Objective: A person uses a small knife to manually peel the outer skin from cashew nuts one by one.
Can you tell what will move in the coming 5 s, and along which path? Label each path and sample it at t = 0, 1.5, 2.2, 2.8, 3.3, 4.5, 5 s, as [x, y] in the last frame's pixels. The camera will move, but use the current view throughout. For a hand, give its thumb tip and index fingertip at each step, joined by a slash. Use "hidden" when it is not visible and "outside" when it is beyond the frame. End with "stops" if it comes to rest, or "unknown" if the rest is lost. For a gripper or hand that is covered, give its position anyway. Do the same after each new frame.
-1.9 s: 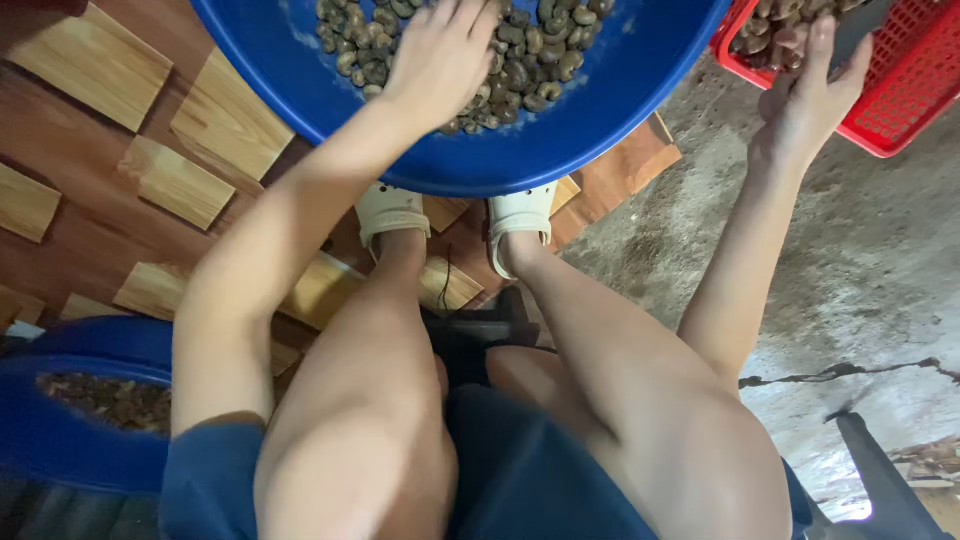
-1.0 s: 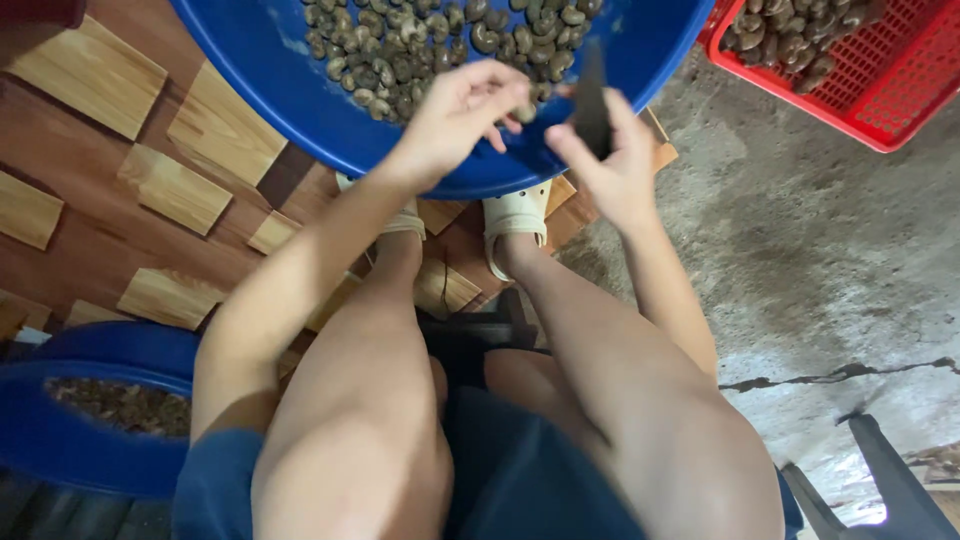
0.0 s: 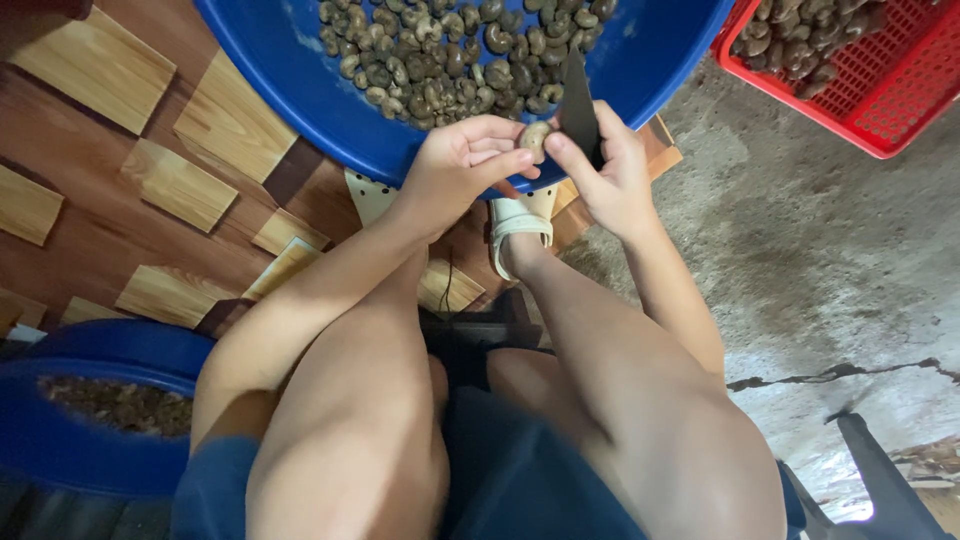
small dark knife: [579, 114] [569, 126] [587, 137] [588, 152] [578, 165] [576, 151] [593, 163]
cashew nut: [534, 139] [523, 132] [547, 170] [556, 193] [538, 156] [549, 173] [552, 184]
left hand: [525, 161]/[531, 138] [509, 156]/[515, 132] [533, 192]/[536, 156] [537, 200]/[553, 201] [527, 186]/[521, 178] [539, 191]/[527, 175] [540, 203]/[534, 180]
right hand: [553, 142]/[557, 123] [585, 140]/[580, 129] [547, 171]/[558, 154] [556, 218]/[560, 182] [592, 177]/[574, 168] [591, 171]/[587, 166] [561, 180]/[562, 158]

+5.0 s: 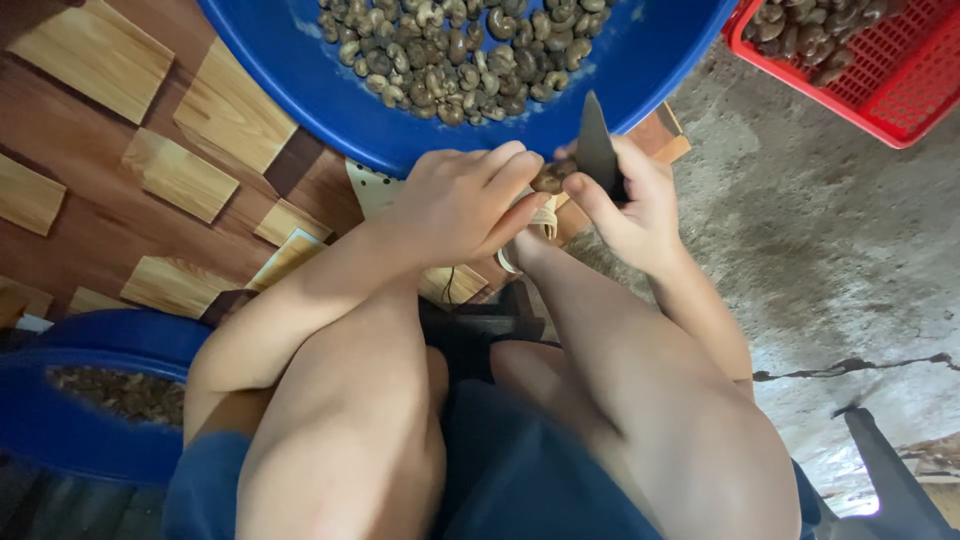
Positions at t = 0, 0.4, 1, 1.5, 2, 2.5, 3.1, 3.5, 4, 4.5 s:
small dark knife: [597, 153] [600, 165] [604, 147] [849, 22] [805, 42] [742, 59] [586, 112] [586, 140] [555, 109] [551, 107]
cashew nut: hidden hidden hidden hidden hidden hidden [551, 126] [541, 147] [515, 119] [519, 123]
left hand: [541, 196]/[535, 172] [536, 197]/[540, 169] [536, 200]/[535, 175] [455, 30]/outside unknown
right hand: [563, 171]/[564, 148] [604, 177]/[581, 174] [586, 162]/[570, 155] [864, 11]/outside [788, 47]/[769, 29] [709, 71]/[702, 66] [546, 142]/[559, 106] [553, 154]/[563, 143] [577, 126]/[568, 124] [568, 132]/[565, 125]

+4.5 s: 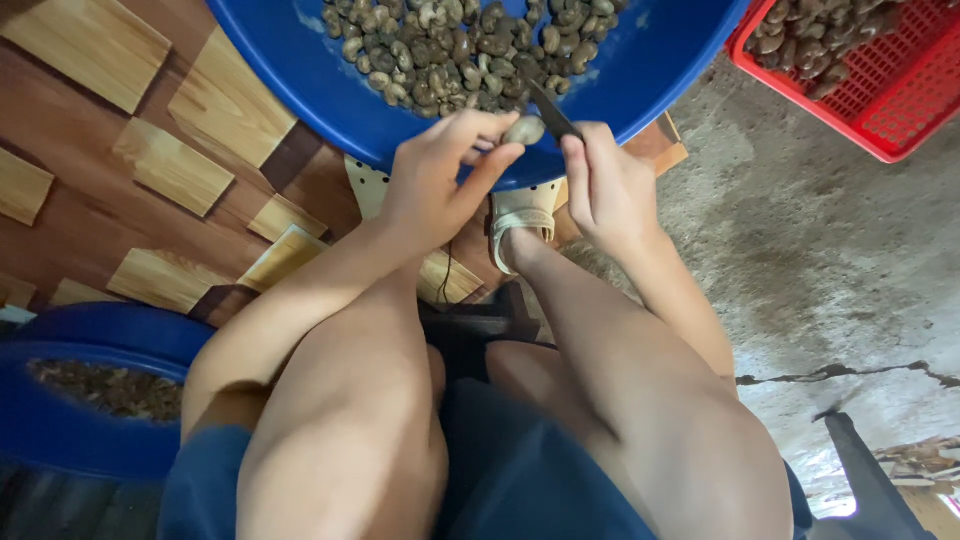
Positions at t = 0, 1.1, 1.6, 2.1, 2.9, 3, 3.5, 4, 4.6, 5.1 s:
small dark knife: [554, 117] [593, 134] [578, 124] [563, 125] [569, 122] [568, 147] [575, 143] [600, 142] [553, 142] [554, 137]
cashew nut: [523, 132] [531, 141] [530, 132] [525, 128] [545, 165] [537, 151] [531, 145] [558, 160] [536, 131] [523, 119]
left hand: [516, 149]/[512, 117] [518, 152]/[528, 128] [521, 151]/[538, 120] [517, 141]/[536, 129] [532, 188]/[543, 148] [531, 182]/[539, 139] [528, 174]/[532, 134] [529, 161]/[551, 134] [518, 143]/[541, 122] [517, 143]/[529, 117]
right hand: [570, 142]/[568, 135] [550, 157]/[567, 114] [538, 152]/[555, 101] [568, 144]/[555, 148] [578, 146]/[568, 146] [575, 158]/[565, 158] [571, 157]/[569, 147] [549, 168]/[560, 140] [571, 147]/[572, 141] [572, 149]/[574, 134]

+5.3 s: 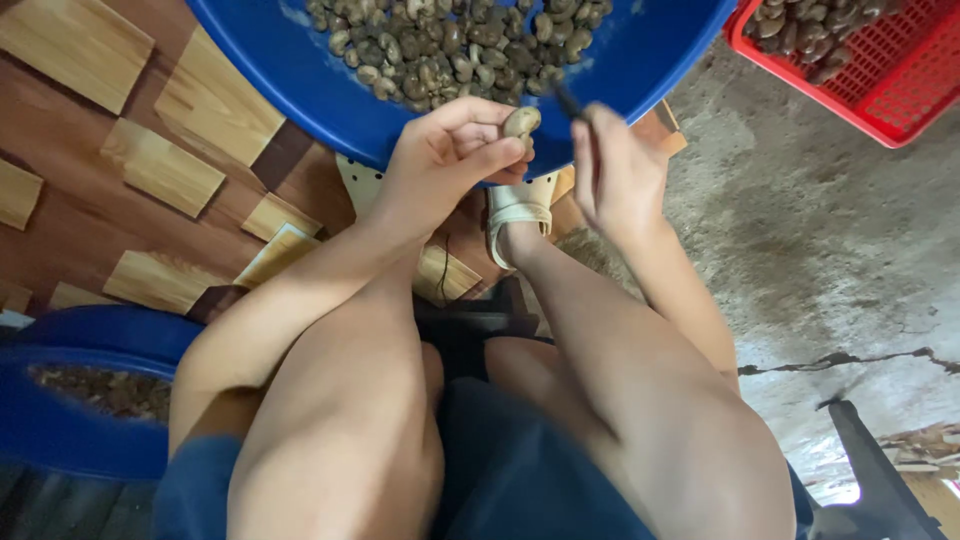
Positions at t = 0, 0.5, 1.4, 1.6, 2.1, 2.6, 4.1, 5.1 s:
small dark knife: [570, 105] [571, 114] [887, 38] [865, 39] [564, 113] [589, 115] [474, 198] [535, 90]
cashew nut: [521, 126] [532, 146] hidden hidden hidden hidden hidden hidden
cashew nut: hidden hidden hidden hidden hidden [551, 142] [458, 198] [494, 110]
left hand: [511, 152]/[520, 122] [531, 175]/[520, 141] outside/[418, 5] [415, 6]/[418, 3] [525, 107]/[557, 100] [533, 150]/[550, 131] [459, 202]/[452, 189] [488, 124]/[477, 96]
right hand: [586, 122]/[586, 110] [578, 140]/[575, 118] [879, 26]/[859, 27] [859, 34]/[830, 49] [532, 141]/[545, 93] [550, 148]/[569, 129] [489, 224]/[494, 226] [541, 121]/[532, 132]

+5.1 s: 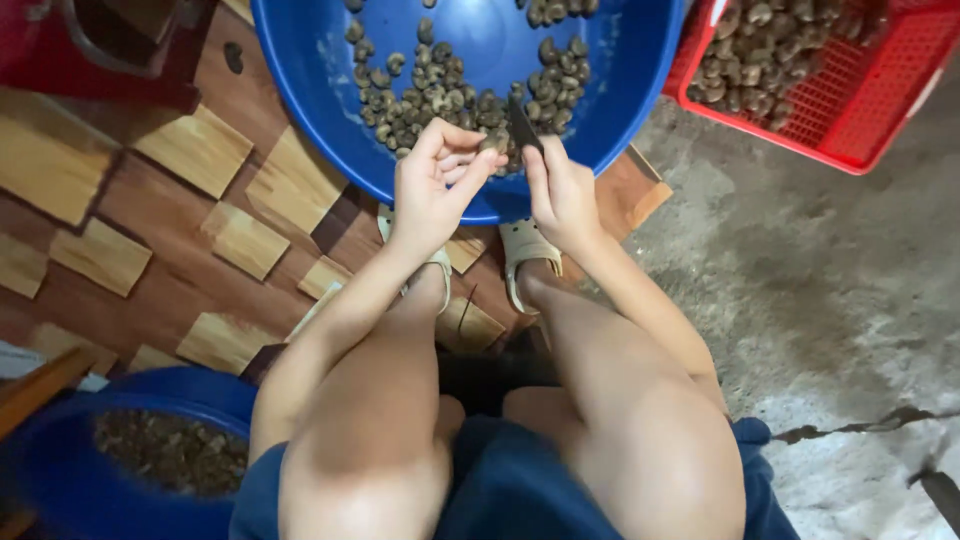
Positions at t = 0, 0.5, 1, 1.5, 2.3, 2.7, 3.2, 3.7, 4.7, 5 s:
small dark knife: [523, 129] [566, 100] [559, 114] [567, 113] [598, 118] [559, 147] [544, 141] [551, 129] [737, 66] [643, 55]
cashew nut: [494, 145] [534, 121] [521, 135] [543, 137] [567, 153] [548, 139] [535, 137] [538, 132] hidden hidden
left hand: [490, 156]/[480, 138] [532, 137]/[519, 118] [515, 147]/[508, 130] [536, 144]/[534, 131] [565, 167]/[561, 146] [554, 152]/[546, 128] [530, 148]/[544, 133] [534, 138]/[541, 158] [454, 124]/[451, 82] [459, 123]/[465, 108]
right hand: [530, 150]/[526, 161] [570, 123]/[569, 121] [564, 136]/[561, 134] [577, 137]/[575, 134] [584, 131]/[580, 146] [569, 161]/[567, 151] [560, 157]/[554, 148] [571, 149]/[562, 141] [729, 77]/[697, 85] [646, 64]/[620, 78]

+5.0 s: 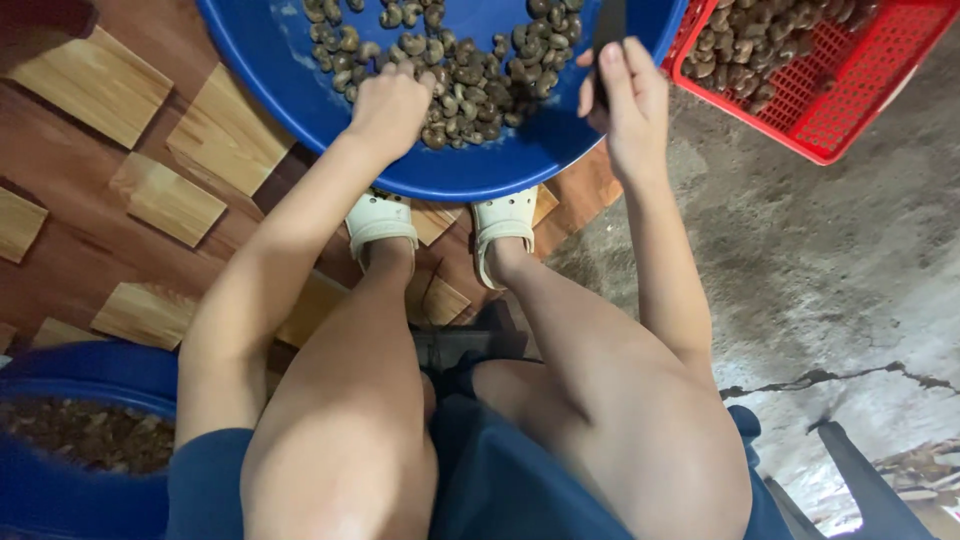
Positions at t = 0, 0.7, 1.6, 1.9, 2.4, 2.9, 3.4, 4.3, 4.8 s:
small dark knife: [609, 37] [549, 109] [529, 115] [535, 104] [535, 94] [551, 102] [575, 108] [560, 156] [566, 149]
cashew nut: hidden [509, 127] [503, 120] [505, 112] [503, 114] [518, 129] [517, 118] [528, 133] [519, 146]
left hand: [407, 99]/[413, 83] [497, 137]/[505, 102] [503, 141]/[496, 111] [499, 132]/[494, 104] [503, 146]/[492, 111] [518, 141]/[521, 121] [514, 144]/[517, 108] [518, 161]/[524, 116] [526, 168]/[523, 137]
right hand: [613, 48]/[584, 62] [523, 133]/[527, 109] [540, 135]/[536, 123] [545, 126]/[540, 112] [550, 117]/[550, 107] [526, 141]/[527, 125] [531, 135]/[553, 112] [561, 164]/[547, 156] [532, 162]/[541, 140]

